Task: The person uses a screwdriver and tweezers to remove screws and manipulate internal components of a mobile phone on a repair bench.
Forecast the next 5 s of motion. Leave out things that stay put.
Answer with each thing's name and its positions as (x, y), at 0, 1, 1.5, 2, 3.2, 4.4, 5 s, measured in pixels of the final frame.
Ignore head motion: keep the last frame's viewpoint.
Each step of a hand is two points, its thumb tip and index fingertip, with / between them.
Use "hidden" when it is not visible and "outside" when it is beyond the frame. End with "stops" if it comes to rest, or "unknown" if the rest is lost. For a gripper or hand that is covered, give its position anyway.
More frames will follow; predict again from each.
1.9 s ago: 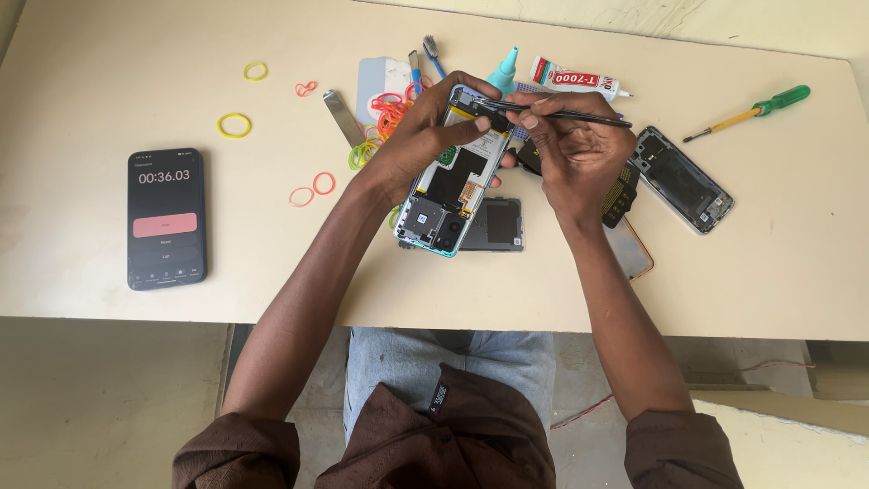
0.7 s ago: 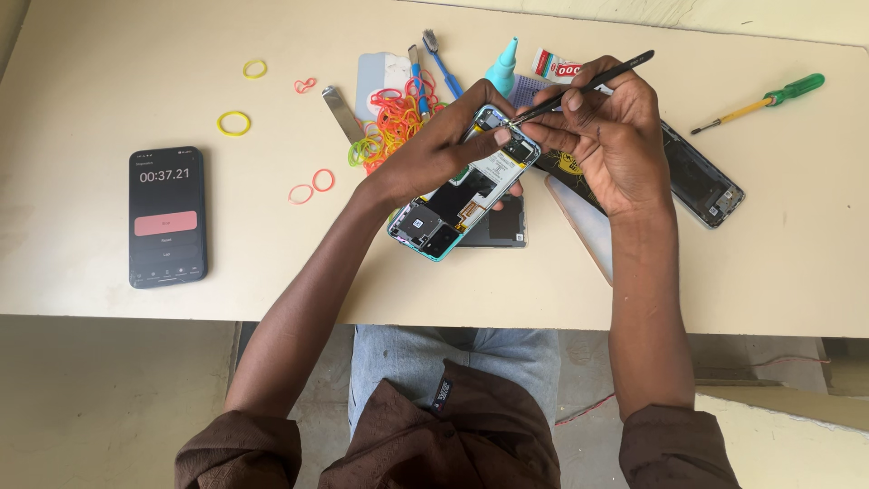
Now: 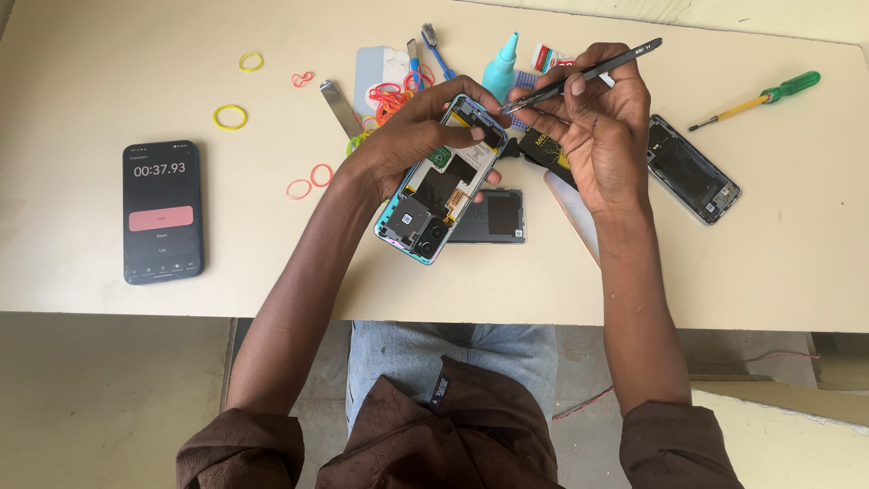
opened phone with teal frame: (441, 179) (472, 132) (565, 92) (519, 99) (447, 129) (447, 151) (443, 162)
black tweezers: (581, 76) (534, 116) (635, 78) (602, 86) (540, 168) stops
orange-handled screwdriver: hidden hidden hidden hidden (600, 69) (528, 90) (536, 94)
small black plastic phone bracket: (479, 117) hidden hidden hidden (451, 48) hidden hidden
left hand: (485, 134)/(496, 113) (447, 51)/(452, 63) (465, 204)/(473, 192) (423, 40)/(473, 41) (400, 31)/(464, 18) (446, 46)/(486, 87) (450, 50)/(482, 91)
right hand: (563, 86)/(577, 61) (493, 137)/(503, 108) (583, 93)/(591, 72) (545, 98)/(550, 77) (591, 65)/(598, 54) (540, 77)/(544, 94) (540, 84)/(534, 85)

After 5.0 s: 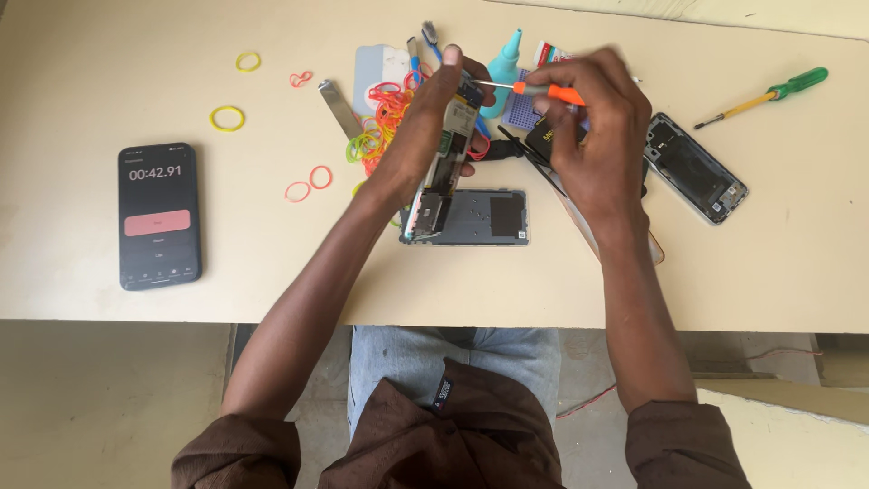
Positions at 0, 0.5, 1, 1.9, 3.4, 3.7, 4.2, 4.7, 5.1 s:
opened phone with teal frame: (444, 159) (442, 155) (442, 156) (440, 154) (481, 165) (469, 159) (477, 167) stops
orange-handled screwdriver: (539, 90) (540, 92) (540, 96) (537, 99) (567, 109) (552, 102) (559, 105) (541, 131) (542, 142)
left hand: (452, 44)/(484, 87) (454, 43)/(487, 85) (451, 52)/(486, 85) (451, 52)/(486, 86) (514, 86)/(516, 96) (497, 88)/(502, 91) (463, 53)/(520, 93) (472, 63)/(529, 87) (485, 76)/(532, 87)
right hand: (543, 80)/(537, 81) (540, 91)/(535, 65) (538, 96)/(534, 71) (530, 94)/(528, 72) (554, 119)/(565, 96) (549, 120)/(557, 93) (539, 102)/(550, 84) (505, 113)/(516, 100) (512, 117)/(520, 104)

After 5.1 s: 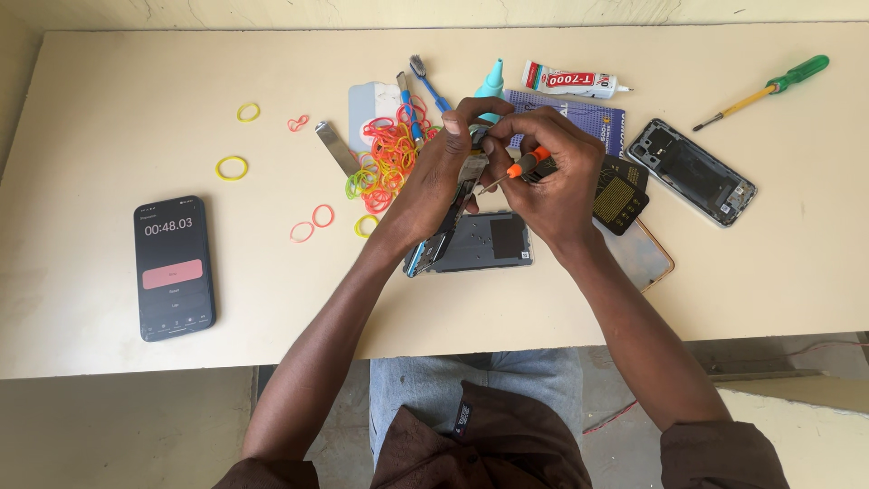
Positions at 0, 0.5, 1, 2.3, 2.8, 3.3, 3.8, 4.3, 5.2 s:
opened phone with teal frame: (449, 200) (449, 210) (446, 211) (412, 179) (412, 177) (425, 182) (433, 194) stops
orange-handled screwdriver: (523, 166) (518, 177) (522, 174) (511, 221) (522, 153) (523, 112) (506, 128) stops
small black plastic phone bracket: hidden hidden hidden hidden (418, 104) (436, 109) (454, 125) (453, 126) hidden
left hand: (450, 115)/(508, 111) (469, 128)/(505, 103) (469, 114)/(507, 120) (391, 78)/(435, 102) (370, 67)/(435, 98) (369, 72)/(460, 107) (388, 88)/(479, 122) (393, 89)/(479, 126) (430, 93)/(468, 134)
right hand: (491, 142)/(496, 131) (487, 152)/(505, 140) (505, 154)/(511, 139) (487, 227)/(486, 215) (478, 193)/(479, 161) (522, 113)/(523, 99) (523, 127)/(499, 119) (522, 132)/(495, 124) (513, 122)/(505, 117)

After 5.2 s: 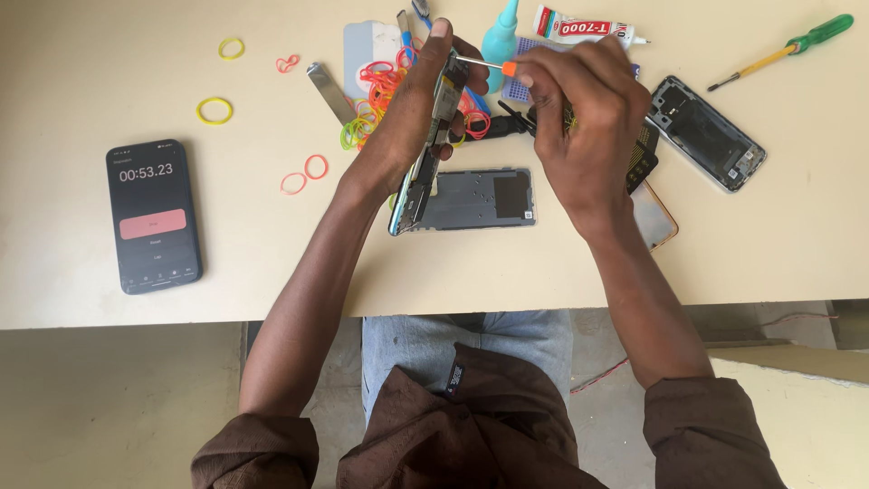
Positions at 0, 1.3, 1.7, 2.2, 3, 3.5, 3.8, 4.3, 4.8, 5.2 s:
opened phone with teal frame: (430, 144) (428, 139) (428, 141) (428, 144) (441, 159) (443, 167) (443, 176) (417, 131) (449, 141) (458, 151)
black tweezers: (527, 129) (527, 129) (527, 129) (527, 129) (527, 129) (527, 129) (527, 129) (527, 129) (557, 124) (631, 13)
orange-handled screwdriver: (525, 73) (542, 63) (548, 65) (545, 72) (535, 96) (534, 106) (525, 116) (568, 107) (470, 196) (470, 196)
small black plastic phone bracket: hidden hidden hidden hidden hidden hidden hidden hidden (477, 58) (491, 69)
left hand: (440, 28)/(477, 81) (434, 14)/(475, 74) (438, 18)/(477, 79) (437, 22)/(475, 81) (469, 46)/(494, 112) (488, 62)/(490, 132) (491, 66)/(496, 132) (421, 13)/(463, 41) (460, 73)/(504, 37) (500, 84)/(508, 68)
right hand: (530, 64)/(522, 57) (534, 51)/(530, 36) (528, 60)/(531, 36) (525, 66)/(518, 56) (482, 88)/(490, 77) (494, 96)/(510, 86) (497, 96)/(513, 89) (546, 119)/(534, 97) (525, 113)/(529, 100) (592, 28)/(621, 1)

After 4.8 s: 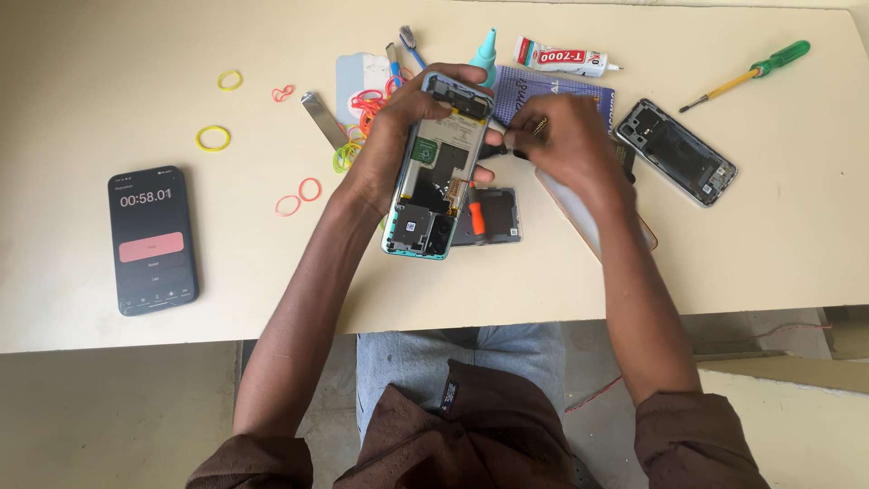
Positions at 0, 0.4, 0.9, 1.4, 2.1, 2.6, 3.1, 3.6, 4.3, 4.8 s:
opened phone with teal frame: (437, 167) (446, 176) (441, 181) (440, 183) (440, 184) (430, 191) (430, 192) (431, 189) (427, 189) (445, 212)
black tweezers: (536, 149) (585, 40) (518, 107) (518, 113) (514, 126) (517, 130) (526, 122) (524, 125) (516, 136) (524, 132)
small black plastic phone bracket: (460, 92) (473, 102) (467, 110) (467, 111) (468, 114) (471, 123) (472, 120) (476, 117) (471, 121) (501, 148)
left hand: (445, 106)/(484, 73) (482, 115)/(489, 101) (479, 125)/(479, 102) (479, 125)/(479, 102) (479, 124)/(479, 110) (478, 128)/(481, 126) (480, 126)/(483, 118) (480, 126)/(485, 117) (478, 126)/(477, 119) (472, 113)/(514, 140)
right hand: (509, 139)/(512, 127) (561, 65)/(586, 41) (498, 124)/(517, 122) (499, 127)/(519, 126) (498, 129)/(519, 131) (500, 138)/(522, 135) (506, 135)/(529, 133) (507, 132)/(532, 129) (500, 139)/(519, 138) (503, 139)/(528, 141)

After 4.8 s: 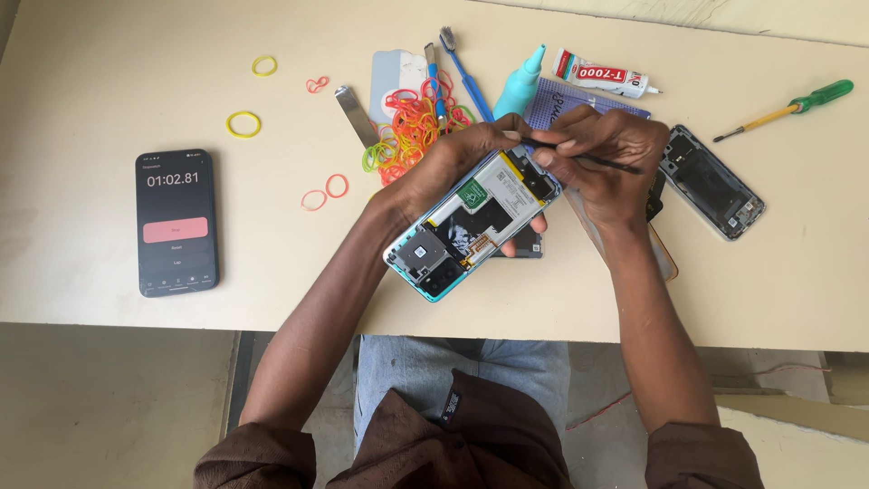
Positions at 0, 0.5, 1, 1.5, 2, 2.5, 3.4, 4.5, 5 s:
opened phone with teal frame: (472, 221) (462, 204) (430, 185) (420, 203) (419, 187) (442, 166) (443, 174) (448, 237) (442, 238)
black tweezers: (580, 155) (582, 157) (588, 165) (619, 131) (598, 144) (556, 162) (556, 162) hidden hidden
orange-handled screwdriver: (486, 235) (486, 235) (486, 235) (486, 235) (486, 235) (486, 235) (552, 103) (514, 208) (532, 214)
small black plastic phone bracket: (536, 162) (516, 136) (515, 146) (553, 111) (544, 109) stops
left hand: (512, 125)/(549, 154) (477, 71)/(531, 127) (503, 127)/(494, 141) (494, 197)/(474, 180) (479, 144)/(480, 128) (467, 135)/(490, 77) (478, 111)/(488, 104) (501, 222)/(500, 205) (513, 235)/(516, 206)
right hand: (537, 152)/(563, 157) (547, 149)/(573, 153) (547, 158)/(570, 158) (584, 127)/(608, 127) (555, 155)/(560, 143) (482, 215)/(487, 179) (551, 115)/(550, 91) (495, 178)/(512, 161) (504, 172)/(518, 170)

